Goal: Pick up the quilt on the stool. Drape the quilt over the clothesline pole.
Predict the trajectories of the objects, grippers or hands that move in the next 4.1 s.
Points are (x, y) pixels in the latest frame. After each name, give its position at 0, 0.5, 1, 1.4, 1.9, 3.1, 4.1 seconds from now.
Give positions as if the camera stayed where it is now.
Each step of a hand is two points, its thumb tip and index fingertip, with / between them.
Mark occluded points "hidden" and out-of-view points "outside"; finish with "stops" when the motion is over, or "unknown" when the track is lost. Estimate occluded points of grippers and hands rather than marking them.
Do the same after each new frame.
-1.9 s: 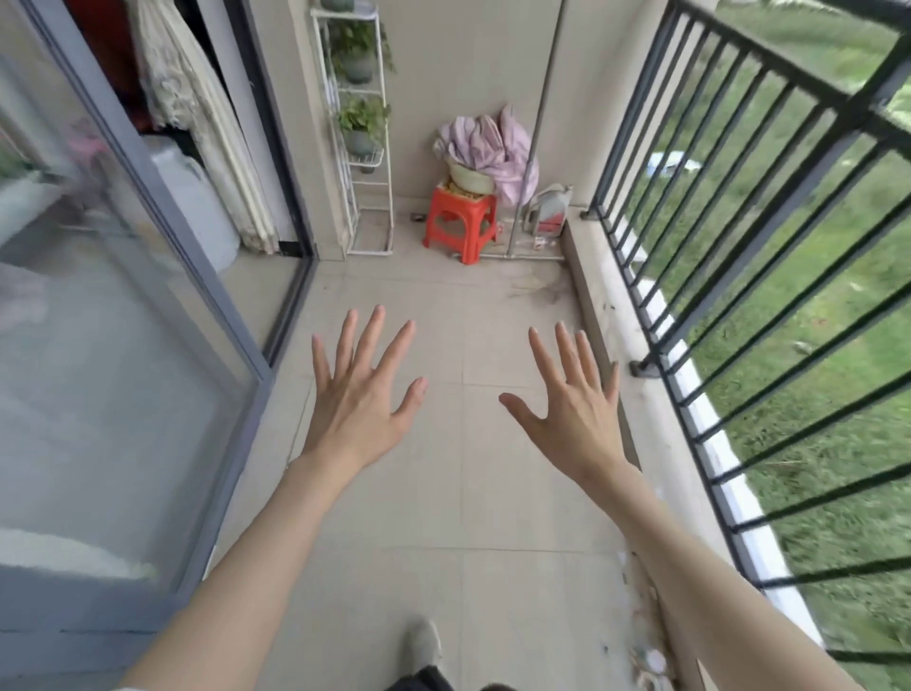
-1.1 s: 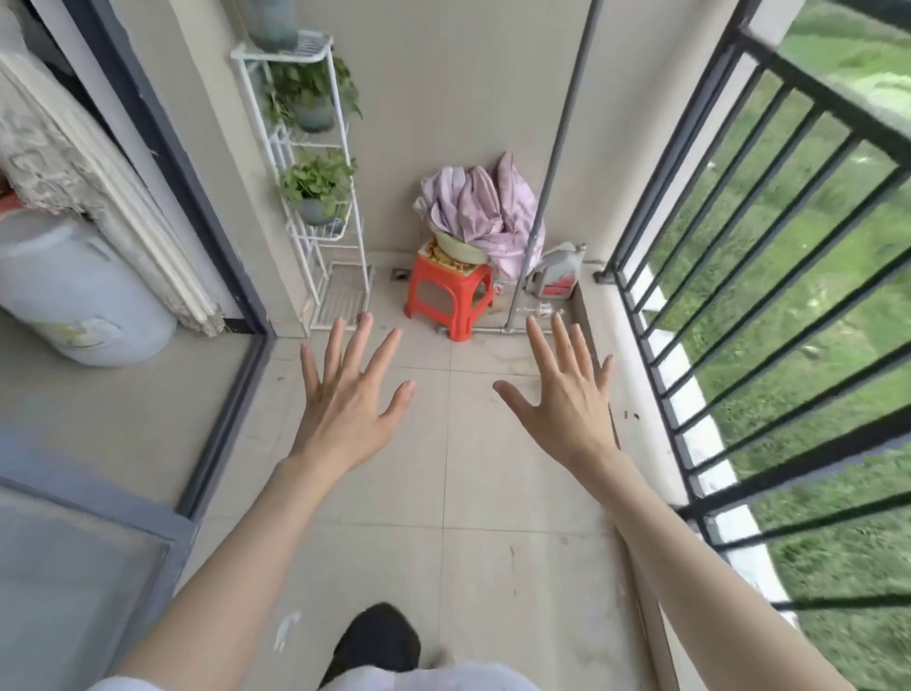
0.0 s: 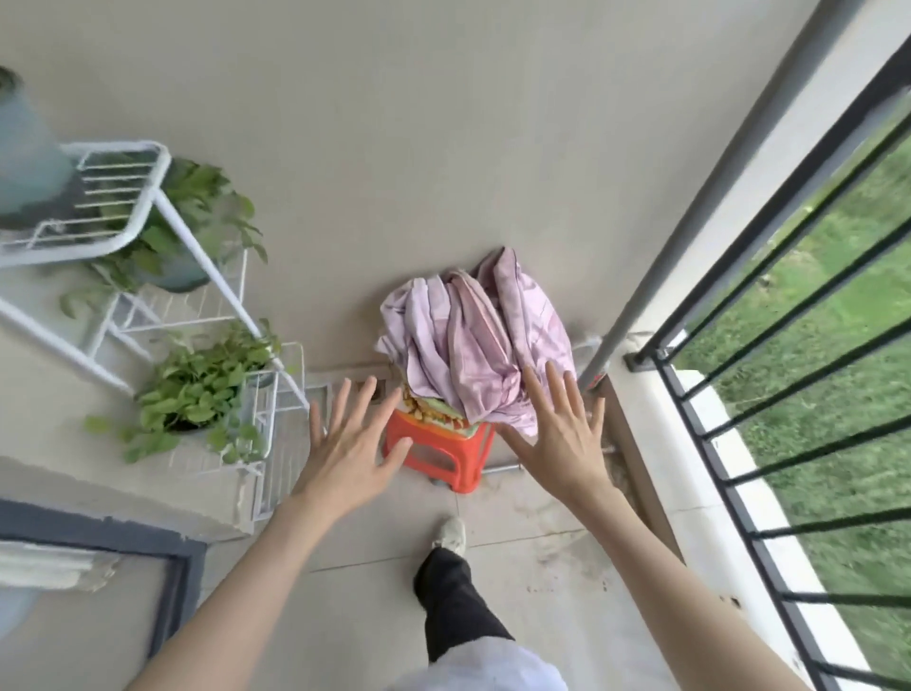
pink patterned quilt: (481, 339) (481, 339) (481, 339) (481, 319) (475, 278) outside outside
left hand: (407, 439)/(395, 378) (468, 381)/(466, 366) (481, 419)/(494, 383) (504, 402)/(504, 366) (516, 268)/(519, 240) unknown
right hand: (495, 419)/(526, 357) (508, 378)/(530, 354) (521, 380)/(523, 405) (520, 377)/(517, 380) (532, 226)/(522, 252) unknown

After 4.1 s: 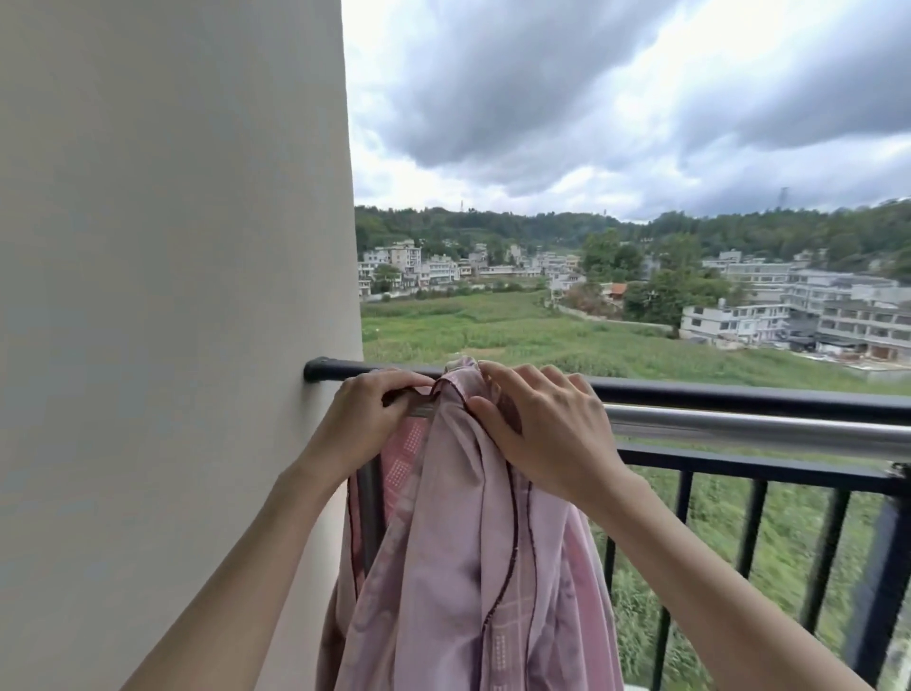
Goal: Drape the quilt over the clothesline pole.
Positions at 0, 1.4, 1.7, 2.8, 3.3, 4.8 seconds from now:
pink patterned quilt: (470, 549) (617, 556) (617, 580) outside outside hidden
left hand: (418, 391)/(435, 377) (645, 416)/(645, 397) (640, 432)/(638, 402) outside outside unknown
right hand: (470, 397)/(481, 371) (712, 434)/(722, 432) (685, 420)/(698, 430) outside outside outside

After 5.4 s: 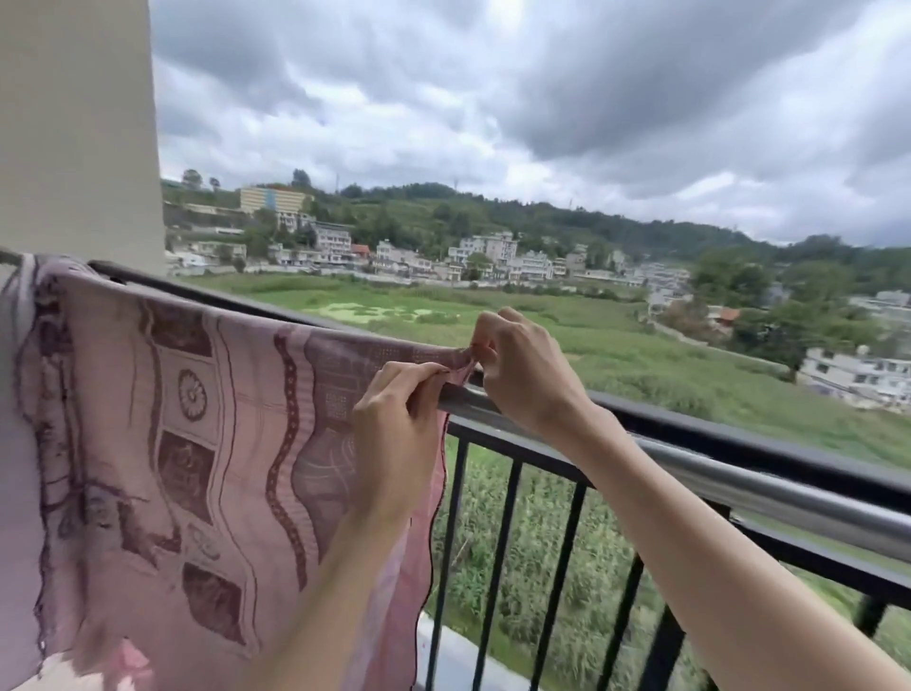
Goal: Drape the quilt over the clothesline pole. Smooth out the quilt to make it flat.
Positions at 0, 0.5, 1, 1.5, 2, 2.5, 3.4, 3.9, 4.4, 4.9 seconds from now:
pink patterned quilt: (199, 477) (540, 569) outside outside outside outside outside (396, 674) (301, 498) (277, 485)
left hand: (443, 378)/(447, 360) (908, 490)/(898, 469) outside outside outside outside (563, 614)/(573, 500) (145, 526)/(166, 458) (198, 366)/(195, 331) (219, 333)/(224, 310)
right hand: (481, 341)/(472, 346) outside/(898, 455) outside outside outside outside (704, 576)/(679, 450) (235, 417)/(260, 368) (269, 329)/(288, 344) (275, 311)/(308, 354)

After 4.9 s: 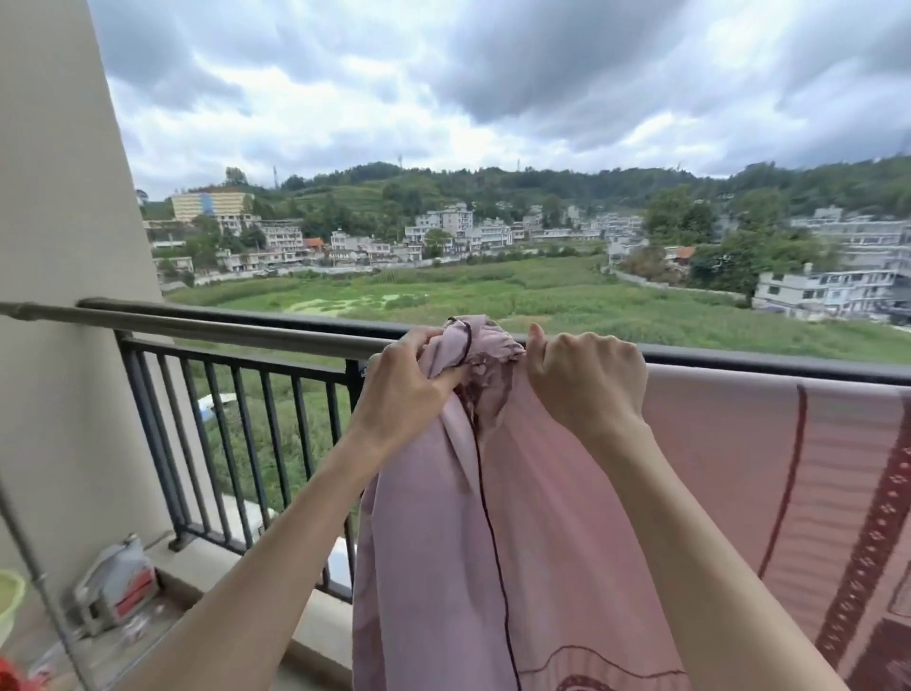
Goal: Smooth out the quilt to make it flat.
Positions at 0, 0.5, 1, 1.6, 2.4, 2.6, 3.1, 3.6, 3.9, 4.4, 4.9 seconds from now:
pink patterned quilt: (598, 534) (516, 478) (497, 482) (388, 468) (266, 422) (256, 415) (212, 423) (158, 421) (149, 409) (92, 392) (86, 392)
left hand: (469, 361)/(459, 331) (276, 312)/(273, 322) (296, 311)/(270, 311) (192, 310)/(191, 316) (123, 283)/(125, 306) (112, 288)/(118, 314) (117, 297)/(122, 324) (43, 285)/(53, 309) (53, 294)/(62, 321) (19, 278)/(4, 304) (3, 285)/(16, 308)
right hand: (531, 321)/(557, 367) (551, 319)/(577, 361) (377, 330)/(412, 355) (410, 323)/(421, 366) (272, 303)/(287, 349) (276, 303)/(293, 345) (159, 300)/(184, 322) (177, 303)/(195, 327) (124, 300)/(158, 302) (96, 290)/(108, 323) (100, 290)/(122, 317)

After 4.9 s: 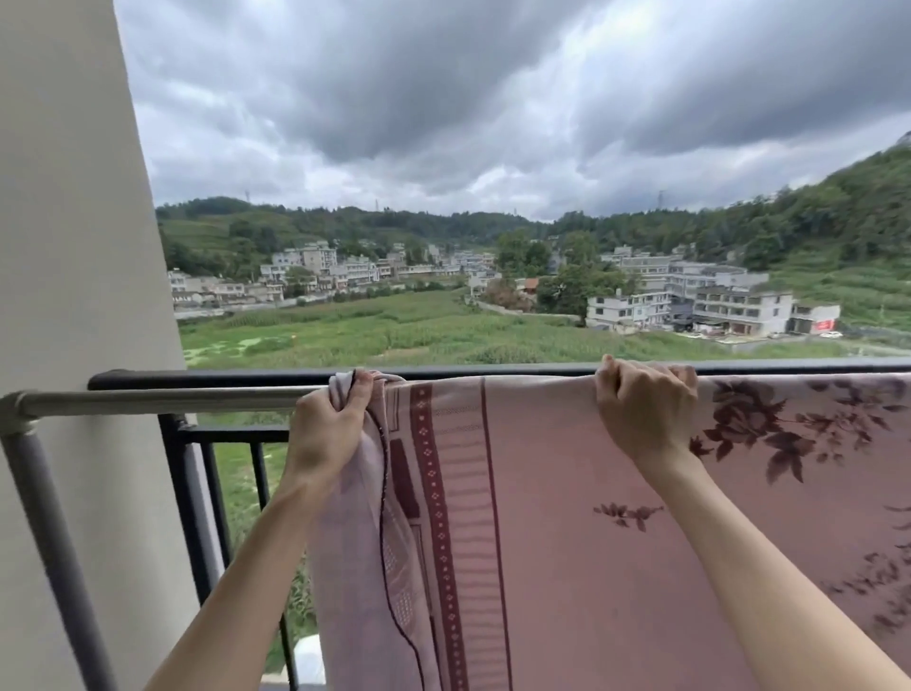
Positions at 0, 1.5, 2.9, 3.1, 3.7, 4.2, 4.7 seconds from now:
pink patterned quilt: (626, 534) (312, 511) (236, 491) (241, 493) (216, 499) (222, 510) (314, 544)
left hand: (366, 367)/(370, 409) (154, 385)/(153, 418) (23, 391)/(26, 395) (14, 379)/(20, 387) outside/(8, 442) outside (89, 684)/(80, 690)
right hand: (616, 358)/(615, 398) (210, 394)/(245, 399) (101, 394)/(142, 410) (102, 393)/(144, 411) (108, 402)/(142, 404) (88, 417)/(110, 394) (191, 664)/(224, 612)

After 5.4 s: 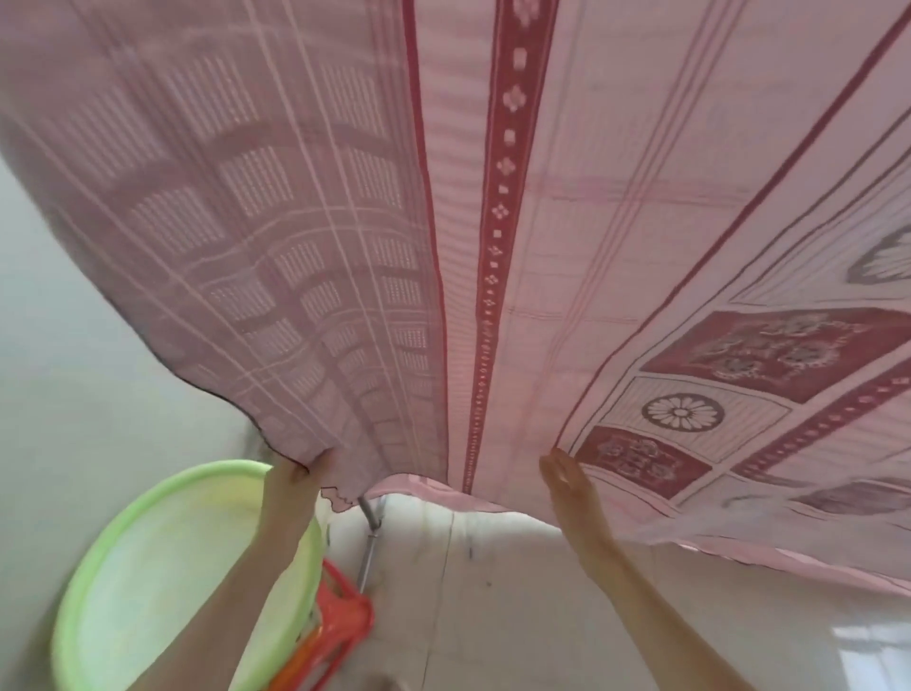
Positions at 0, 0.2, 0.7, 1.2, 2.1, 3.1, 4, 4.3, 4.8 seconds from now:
pink patterned quilt: (541, 271) (518, 319) (485, 390) (464, 428) (453, 434) (439, 408) (412, 451) (406, 460) (410, 464)
left hand: (334, 449)/(322, 472) (351, 477)/(344, 491) (375, 496)/(380, 506) (375, 474)/(383, 476) (345, 495)/(348, 506) (336, 490)/(312, 480) (349, 529)/(352, 523) (346, 538)/(351, 538) (345, 539)/(349, 540)
right hand: (539, 458)/(547, 446) (520, 480)/(530, 471) (521, 481)/(508, 498) (506, 480)/(506, 470) (483, 518)/(482, 523) (424, 523)/(418, 515) (334, 535)/(341, 524) (337, 532)/(337, 537) (331, 534)/(332, 537)

